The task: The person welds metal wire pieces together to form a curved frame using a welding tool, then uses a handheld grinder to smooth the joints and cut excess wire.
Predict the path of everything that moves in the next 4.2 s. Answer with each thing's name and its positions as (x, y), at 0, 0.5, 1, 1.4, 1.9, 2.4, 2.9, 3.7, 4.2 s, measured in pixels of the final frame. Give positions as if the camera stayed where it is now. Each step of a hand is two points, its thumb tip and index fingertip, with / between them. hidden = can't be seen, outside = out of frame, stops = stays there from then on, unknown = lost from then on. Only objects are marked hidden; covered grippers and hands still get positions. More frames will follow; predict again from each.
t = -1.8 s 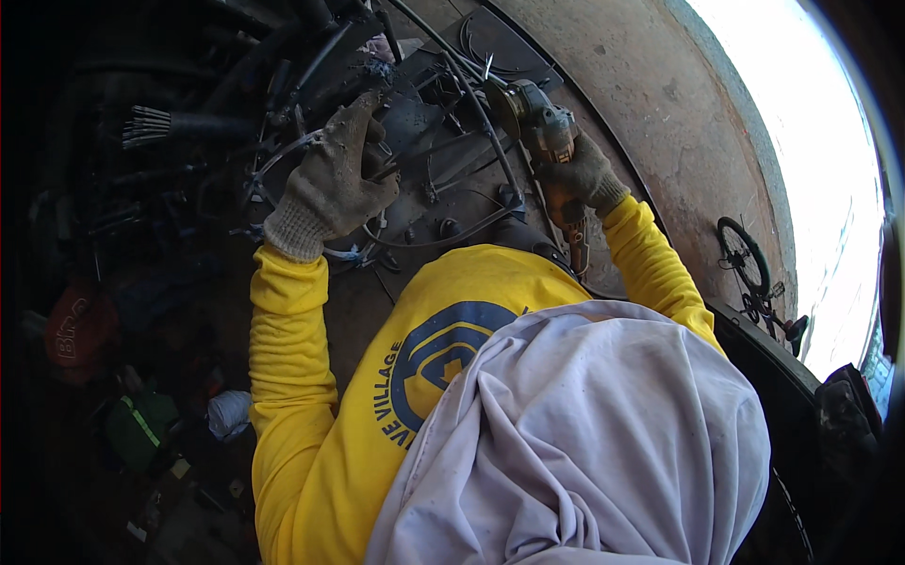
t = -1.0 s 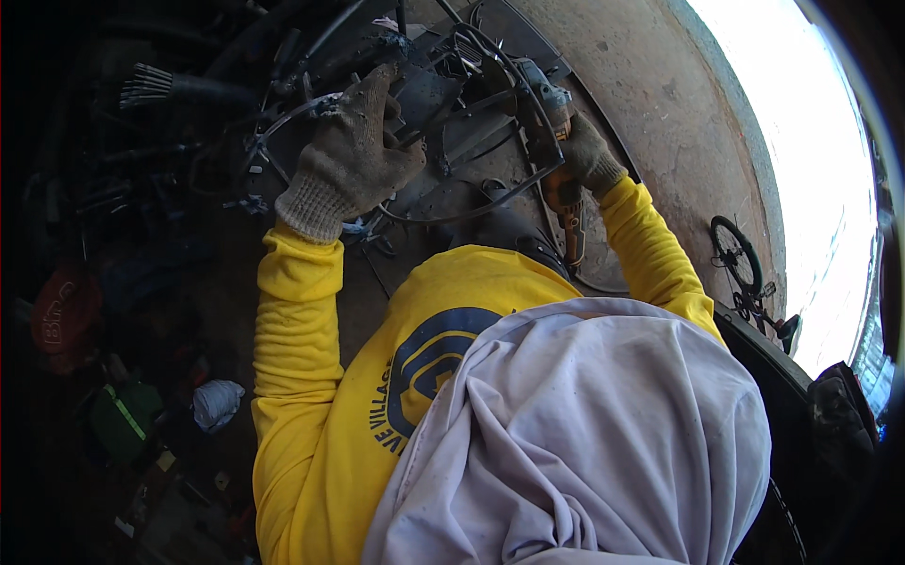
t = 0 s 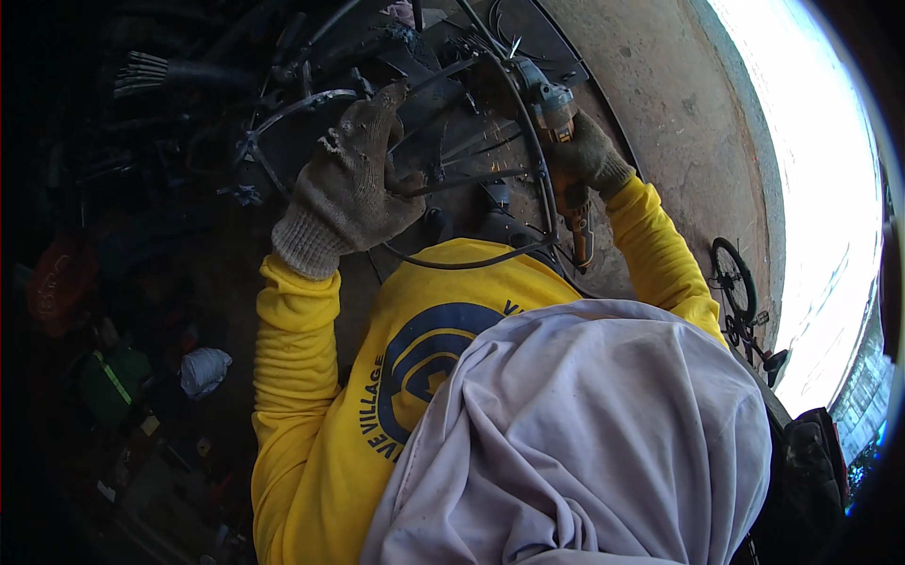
orange and gray angle grinder: (560, 126) (560, 124) (561, 125) (561, 125) (558, 126) (605, 178) (604, 183) (572, 131) (564, 125)
left hand: (403, 177)/(405, 89) (402, 181)/(399, 92) (404, 182)/(399, 92) (402, 179)/(399, 93) (394, 177)/(393, 93) (421, 162)/(421, 92) (422, 168)/(415, 86) (392, 182)/(386, 88) (420, 181)/(396, 97)
right hand: (535, 147)/(540, 114) (534, 145)/(534, 121) (535, 149)/(537, 117) (535, 148)/(539, 114) (532, 152)/(536, 120) (584, 181)/(585, 154) (585, 189)/(586, 163) (554, 153)/(550, 122) (544, 148)/(541, 110)

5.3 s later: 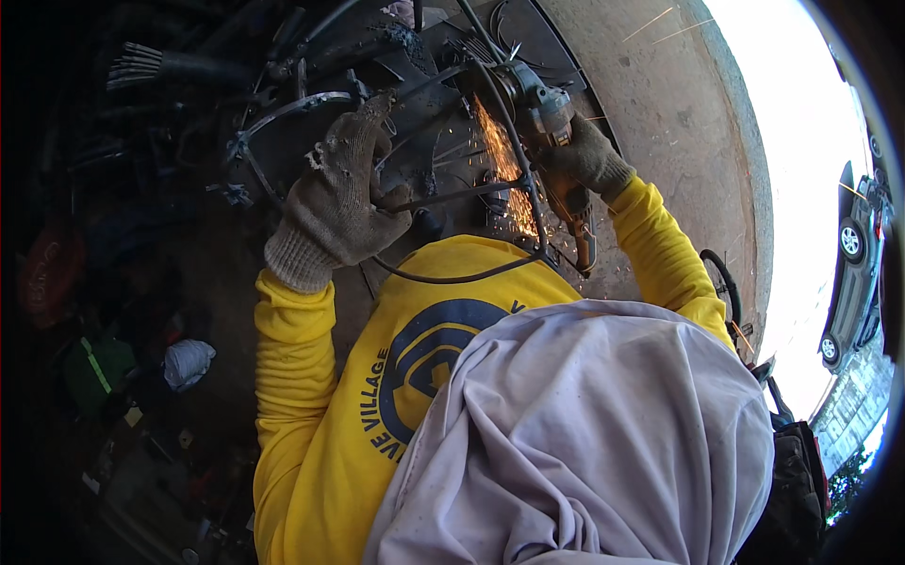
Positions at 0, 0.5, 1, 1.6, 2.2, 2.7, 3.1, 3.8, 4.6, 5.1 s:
left hand: (386, 194)/(387, 103) (389, 195)/(390, 101) (391, 192)/(388, 100) (391, 189)/(392, 102) (395, 189)/(394, 96) (397, 193)/(391, 103) (401, 198)/(399, 101) (398, 196)/(396, 101) (408, 198)/(399, 106) (408, 196)/(396, 108)

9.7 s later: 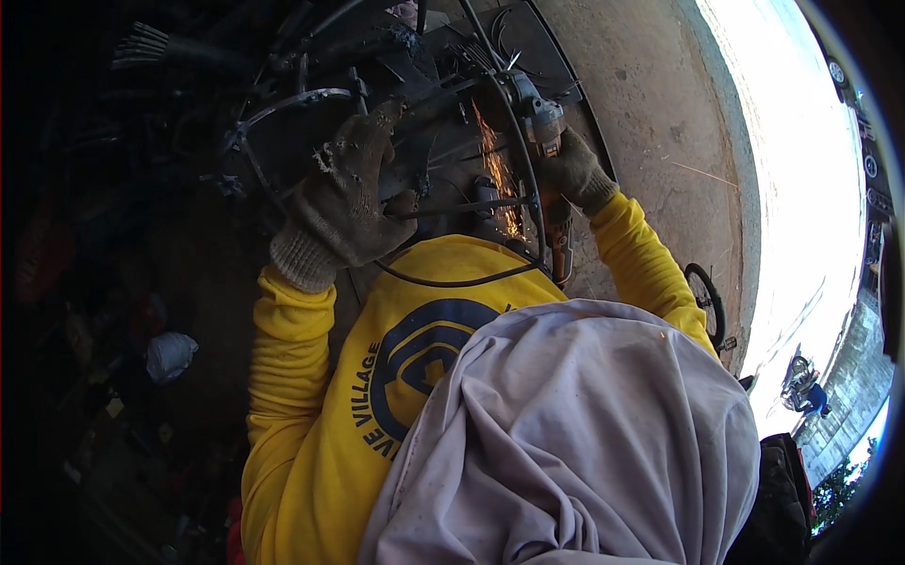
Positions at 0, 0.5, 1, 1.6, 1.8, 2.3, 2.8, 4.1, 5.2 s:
left hand: (403, 199)/(400, 109) (413, 192)/(401, 106) (397, 202)/(400, 115) (407, 201)/(401, 108) (405, 198)/(401, 110) (399, 197)/(399, 114) (396, 196)/(399, 113) (403, 197)/(399, 95) (386, 207)/(403, 113)

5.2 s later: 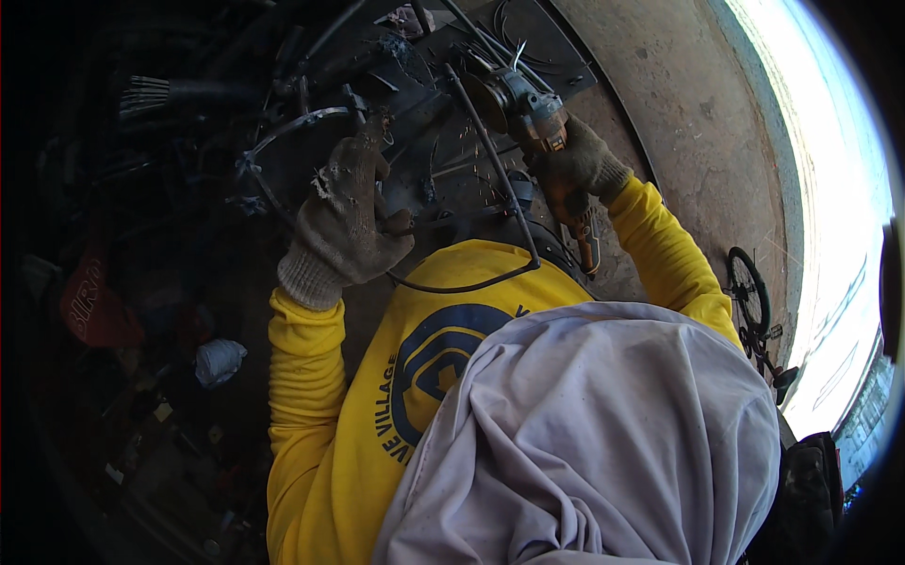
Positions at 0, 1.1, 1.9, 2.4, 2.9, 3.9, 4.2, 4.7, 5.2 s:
curved metal wire frame: (385, 186) (389, 188) (387, 189) (389, 189) (372, 188) (314, 156) (319, 147) (334, 149) (334, 143)
left hand: (388, 218)/(384, 129) (391, 216)/(386, 132) (393, 212)/(384, 128) (392, 214)/(384, 129) (368, 224)/(366, 133) (273, 216)/(302, 120) (275, 209)/(311, 118) (302, 193)/(329, 116) (300, 190)/(315, 110)
right hand: (528, 161)/(527, 124) (522, 153)/(527, 114) (521, 158)/(528, 119) (520, 149)/(526, 110) (527, 156)/(530, 128) (534, 152)/(541, 122) (536, 163)/(542, 113) (532, 159)/(544, 96) (526, 160)/(540, 98)

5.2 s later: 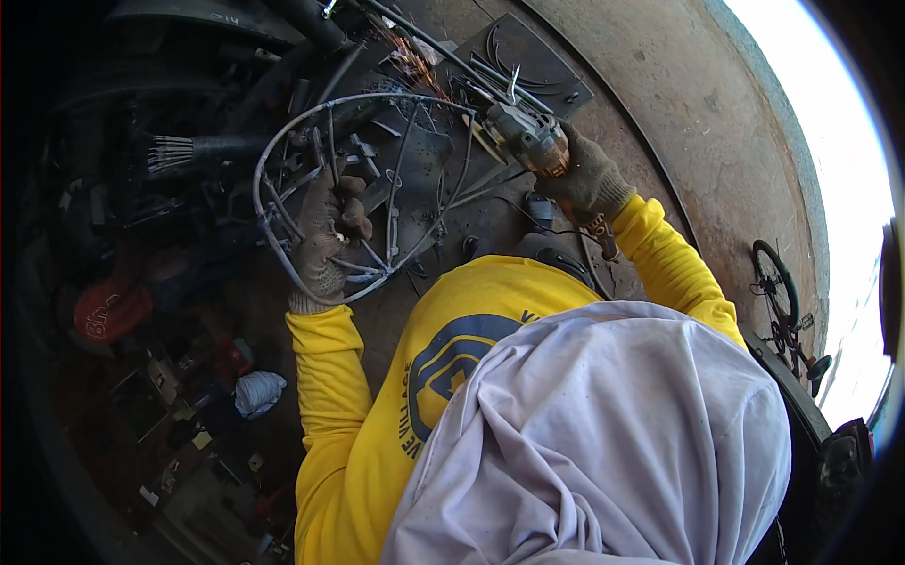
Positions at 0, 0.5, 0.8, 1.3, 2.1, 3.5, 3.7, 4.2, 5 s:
left hand: (330, 240)/(334, 163) (341, 230)/(322, 161) (358, 235)/(333, 159) (358, 221)/(332, 158) (344, 238)/(315, 159) (340, 238)/(373, 178) (341, 237)/(373, 178) (317, 233)/(348, 164) (326, 237)/(343, 167)

